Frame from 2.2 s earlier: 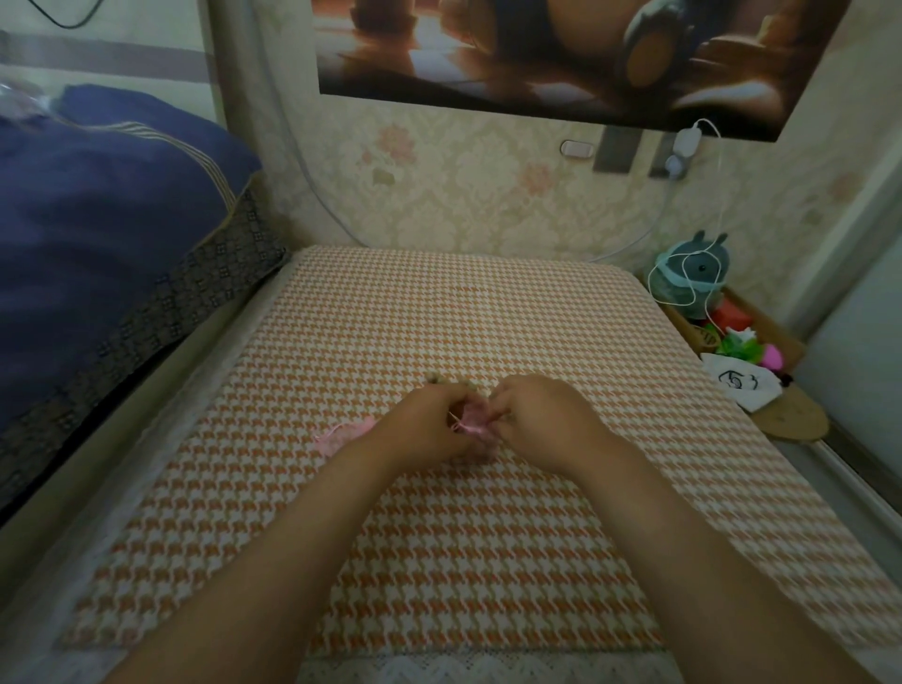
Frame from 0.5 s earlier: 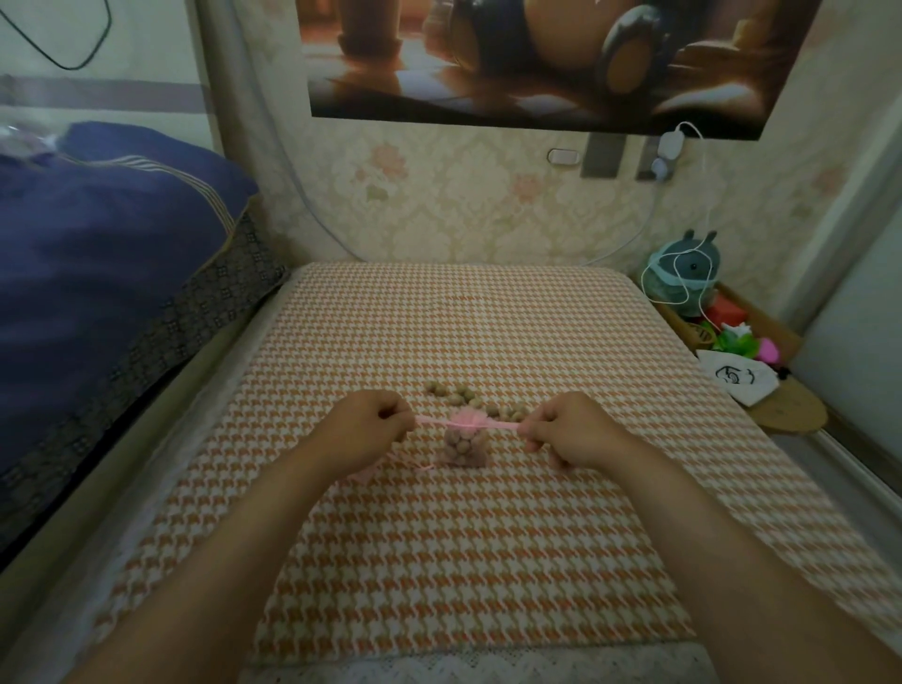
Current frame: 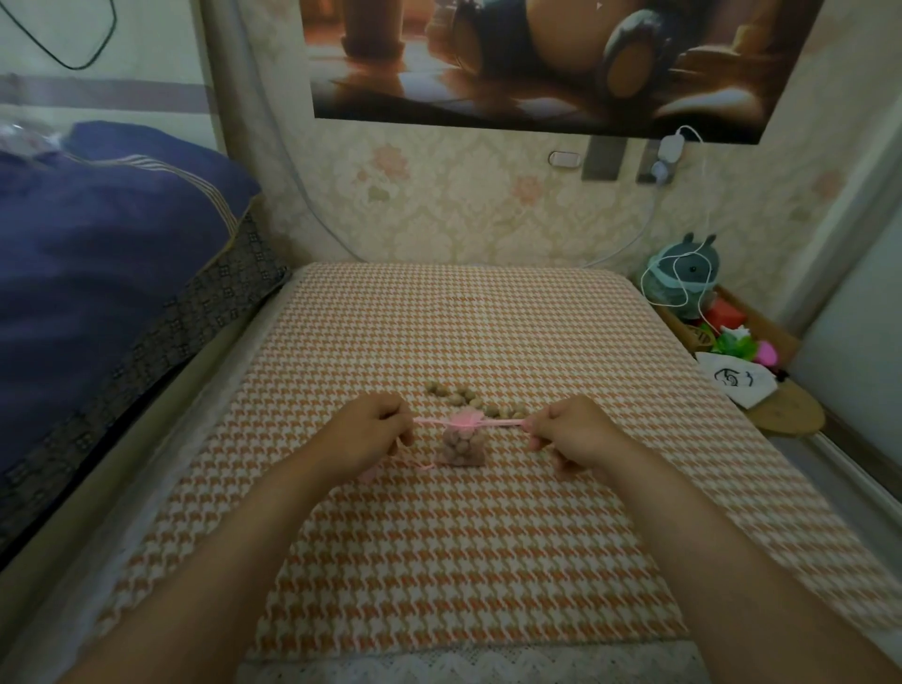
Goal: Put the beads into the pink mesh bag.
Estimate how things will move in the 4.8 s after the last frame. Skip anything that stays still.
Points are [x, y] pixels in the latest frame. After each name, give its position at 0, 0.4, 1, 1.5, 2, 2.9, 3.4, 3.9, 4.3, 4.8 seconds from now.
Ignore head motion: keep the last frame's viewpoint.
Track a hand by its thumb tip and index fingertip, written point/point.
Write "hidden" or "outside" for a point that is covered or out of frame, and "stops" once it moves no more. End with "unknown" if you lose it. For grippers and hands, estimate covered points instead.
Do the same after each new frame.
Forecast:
pink mesh drawstring bag: [462, 441] [462, 451] [467, 480] [481, 478] [473, 482] [459, 449] [452, 448] [455, 450] [456, 457] [463, 458]
left hand: [403, 418]/[405, 443] [419, 425]/[424, 444] [460, 429]/[455, 452] [470, 438]/[481, 458] [470, 434]/[470, 458] [458, 436]/[440, 443] [446, 444]/[435, 444] [454, 429]/[446, 443] [460, 420]/[461, 434] [457, 421]/[454, 406]
right hand: [531, 423]/[526, 437] [532, 425]/[524, 437] [485, 424]/[480, 439] [461, 426]/[458, 425] [464, 454]/[466, 458] [483, 430]/[479, 436] [464, 439]/[464, 444] [457, 429]/[460, 438] [461, 426]/[463, 435] [460, 436]/[456, 435]

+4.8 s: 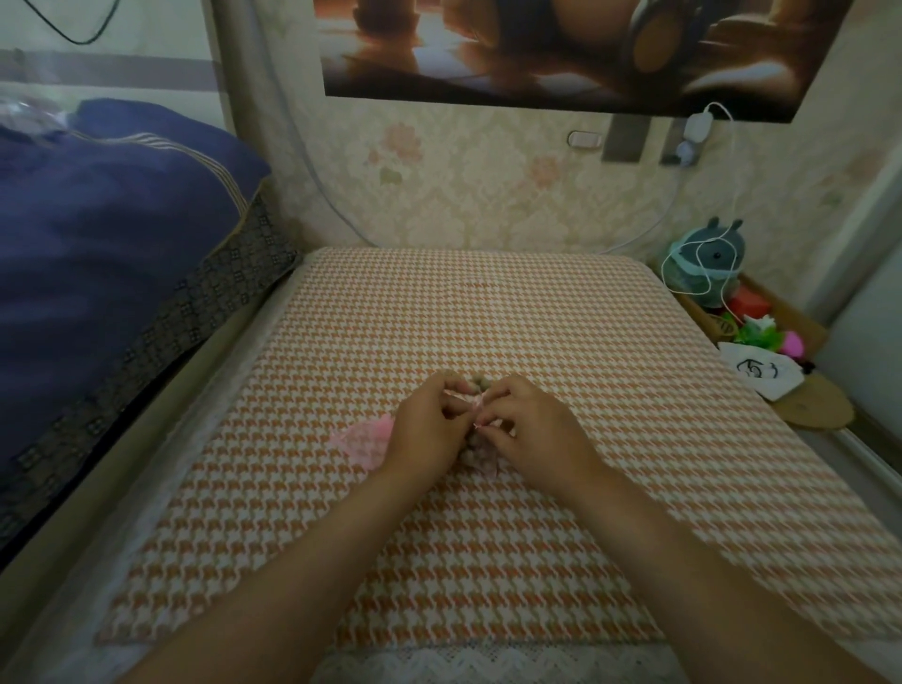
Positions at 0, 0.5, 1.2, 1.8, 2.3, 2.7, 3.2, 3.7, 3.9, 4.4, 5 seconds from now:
pink mesh drawstring bag: [479, 448] [481, 456] [496, 453] [498, 449] [491, 451] [489, 457] [485, 448] [480, 434] [480, 438] [484, 435] [366, 417]
pink mesh drawstring bag: [364, 441] [364, 441] [364, 441] [364, 441] [364, 441] [364, 441] [364, 441] [364, 441] [364, 441] [364, 441] [345, 448]
left hand: [473, 410]/[470, 395] [479, 423]/[480, 392] [490, 424]/[494, 421] [490, 432]/[492, 417] [490, 441]/[481, 428] [479, 436]/[477, 439] [458, 429]/[458, 447] [453, 421]/[450, 433] [451, 420]/[449, 431] [462, 424]/[458, 427] [368, 426]/[369, 401]
right hand: [476, 426]/[472, 425] [482, 422]/[471, 418] [497, 432]/[492, 441] [494, 430]/[498, 452] [493, 430]/[491, 452] [489, 435]/[486, 446] [500, 434]/[499, 449] [506, 413]/[503, 424] [506, 420]/[504, 431] [486, 424]/[491, 429] [382, 425]/[384, 413]

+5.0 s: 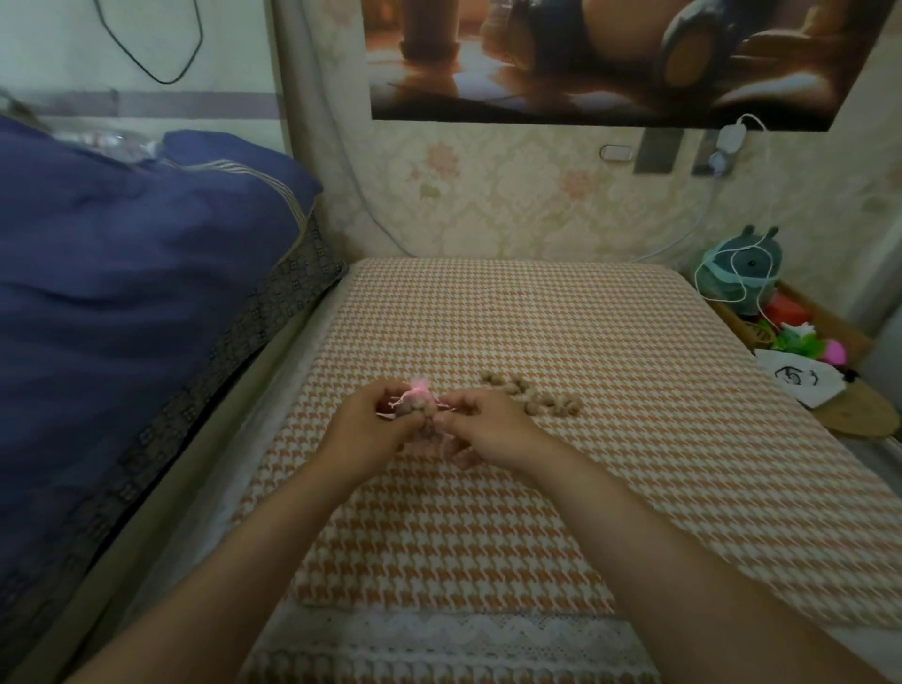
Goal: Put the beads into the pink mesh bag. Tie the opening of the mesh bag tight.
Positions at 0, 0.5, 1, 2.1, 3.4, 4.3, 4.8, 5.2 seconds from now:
pink mesh drawstring bag: [417, 410] [379, 424] [342, 436] stops
pink mesh drawstring bag: [415, 433] [411, 434] [427, 432] [522, 448] [508, 458] [509, 475] [508, 486] [488, 490]
left hand: [421, 418]/[422, 395] [350, 412]/[346, 381] [429, 436]/[428, 411] [503, 422]/[509, 432] [488, 411]/[504, 417] [506, 415]/[507, 426] [512, 447]/[493, 452] [493, 454]/[478, 454]
right hand: [433, 417]/[433, 406] [441, 433]/[427, 404] [432, 431]/[428, 410] [513, 420]/[521, 451] [506, 431]/[508, 430] [513, 434]/[542, 452] [519, 465]/[532, 457] [502, 465]/[510, 463]

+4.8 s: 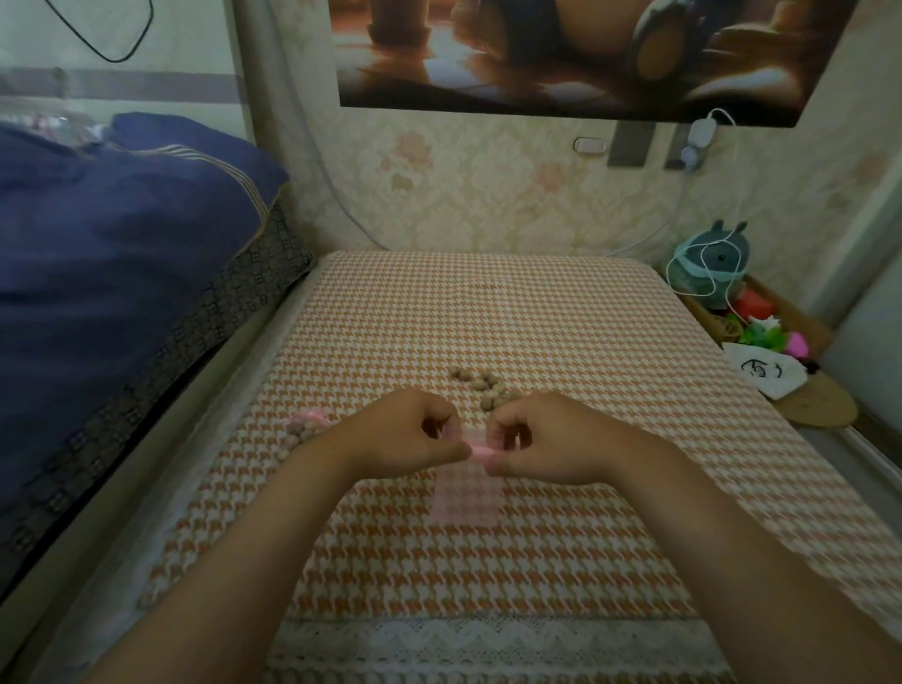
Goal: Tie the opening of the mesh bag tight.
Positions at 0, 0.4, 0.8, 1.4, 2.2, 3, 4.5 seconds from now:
pink mesh drawstring bag: [467, 487] [447, 491] [413, 452] [413, 452] [413, 452] [413, 452] [458, 480]
bunch of wooden beads: [488, 388] [488, 388] [488, 388] [507, 392] [521, 427] [501, 447] [501, 447]
left hand: [474, 447]/[454, 451] [455, 453]/[440, 453] [411, 419]/[415, 383] [489, 406]/[471, 371] [504, 444]/[511, 429] [395, 416]/[421, 388] [435, 428]/[433, 436]
right hand: [481, 464]/[494, 456] [464, 465]/[473, 462] [488, 423]/[483, 405] [511, 420]/[533, 388] [524, 438]/[515, 431] [490, 431]/[479, 417] [446, 421]/[433, 405]

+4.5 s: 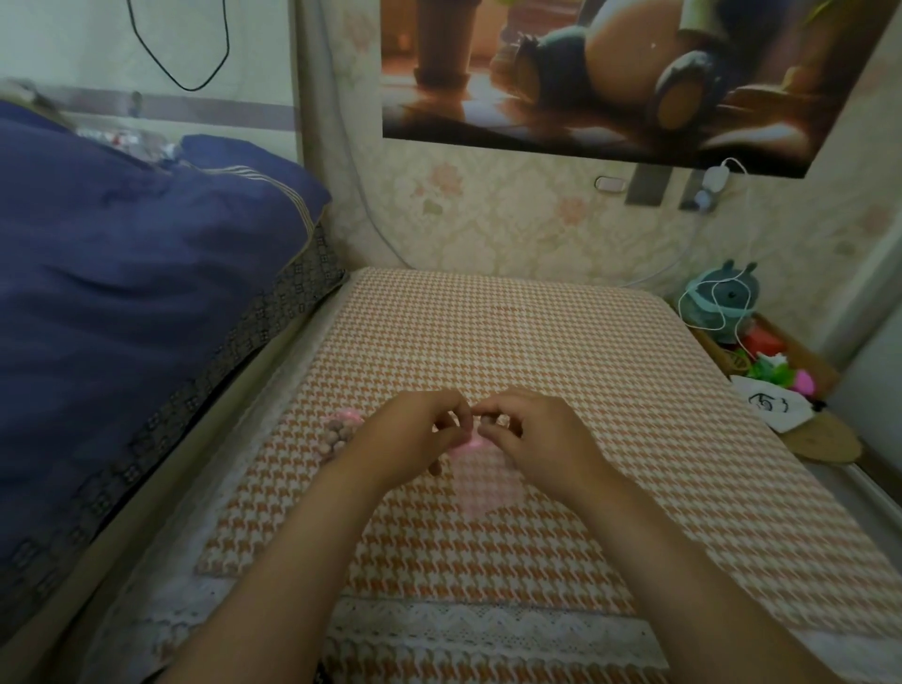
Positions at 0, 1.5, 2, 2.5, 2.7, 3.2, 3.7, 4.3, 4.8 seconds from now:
pink mesh drawstring bag: [488, 477] [483, 449] [488, 462] [487, 472] [483, 459] [476, 458] stops
left hand: [469, 429]/[467, 435] [486, 439]/[482, 430] [476, 442]/[486, 439] [480, 421]/[486, 433] [486, 419]/[479, 435] [472, 425]/[484, 429] [468, 429]/[484, 422] [480, 425]/[491, 422] [475, 422]/[485, 414]
right hand: [479, 423]/[468, 409] [490, 408]/[487, 388] [482, 430]/[470, 428] [493, 434]/[494, 437] [493, 437]/[494, 441] [534, 417]/[515, 415] [501, 449]/[504, 452] [484, 423]/[479, 413] [513, 408]/[491, 397]

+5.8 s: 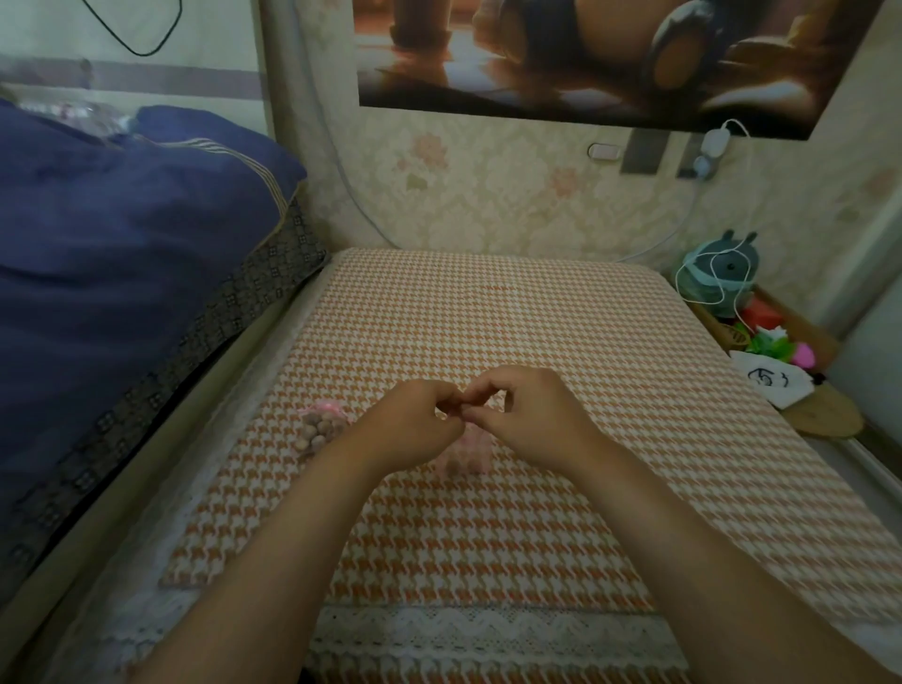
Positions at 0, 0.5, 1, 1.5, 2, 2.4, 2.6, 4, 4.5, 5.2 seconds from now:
pink mesh drawstring bag: [465, 453] [480, 450] [560, 456] [569, 454] [571, 459] [569, 451] [569, 450] [572, 450] [570, 451] [573, 460]
left hand: [463, 414]/[475, 408] [480, 412]/[491, 406] [496, 409]/[520, 402] [520, 433]/[524, 424] [590, 413]/[588, 414] [555, 386]/[562, 388] [516, 423]/[529, 418] [560, 391]/[565, 379] [521, 428]/[526, 426] [589, 413]/[586, 415]
right hand: [462, 410]/[462, 400] [512, 438]/[491, 431] [591, 441]/[577, 441] [596, 434]/[583, 436] [594, 432]/[584, 436] [597, 428]/[582, 430] [600, 429]/[584, 430] [597, 428]/[584, 431] stops

